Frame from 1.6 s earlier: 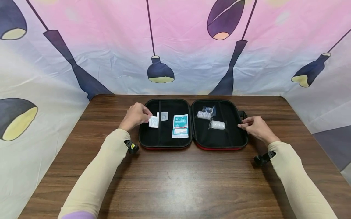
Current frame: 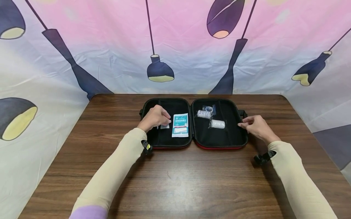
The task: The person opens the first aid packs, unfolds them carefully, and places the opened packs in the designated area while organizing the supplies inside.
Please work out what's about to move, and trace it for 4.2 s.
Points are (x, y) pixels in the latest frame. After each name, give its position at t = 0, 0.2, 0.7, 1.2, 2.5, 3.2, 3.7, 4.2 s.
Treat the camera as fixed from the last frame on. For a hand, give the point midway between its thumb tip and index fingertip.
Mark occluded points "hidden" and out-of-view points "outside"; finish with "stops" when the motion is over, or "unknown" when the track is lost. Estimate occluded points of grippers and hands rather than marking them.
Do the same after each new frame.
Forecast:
teal and white dressing packet: (180, 125) (180, 125) (180, 126) (182, 126) (164, 116) (147, 121) (149, 125) (153, 129)
left hand: (166, 121) (169, 120) (171, 122) (171, 121) (152, 106) (135, 110) (137, 115) (142, 119)

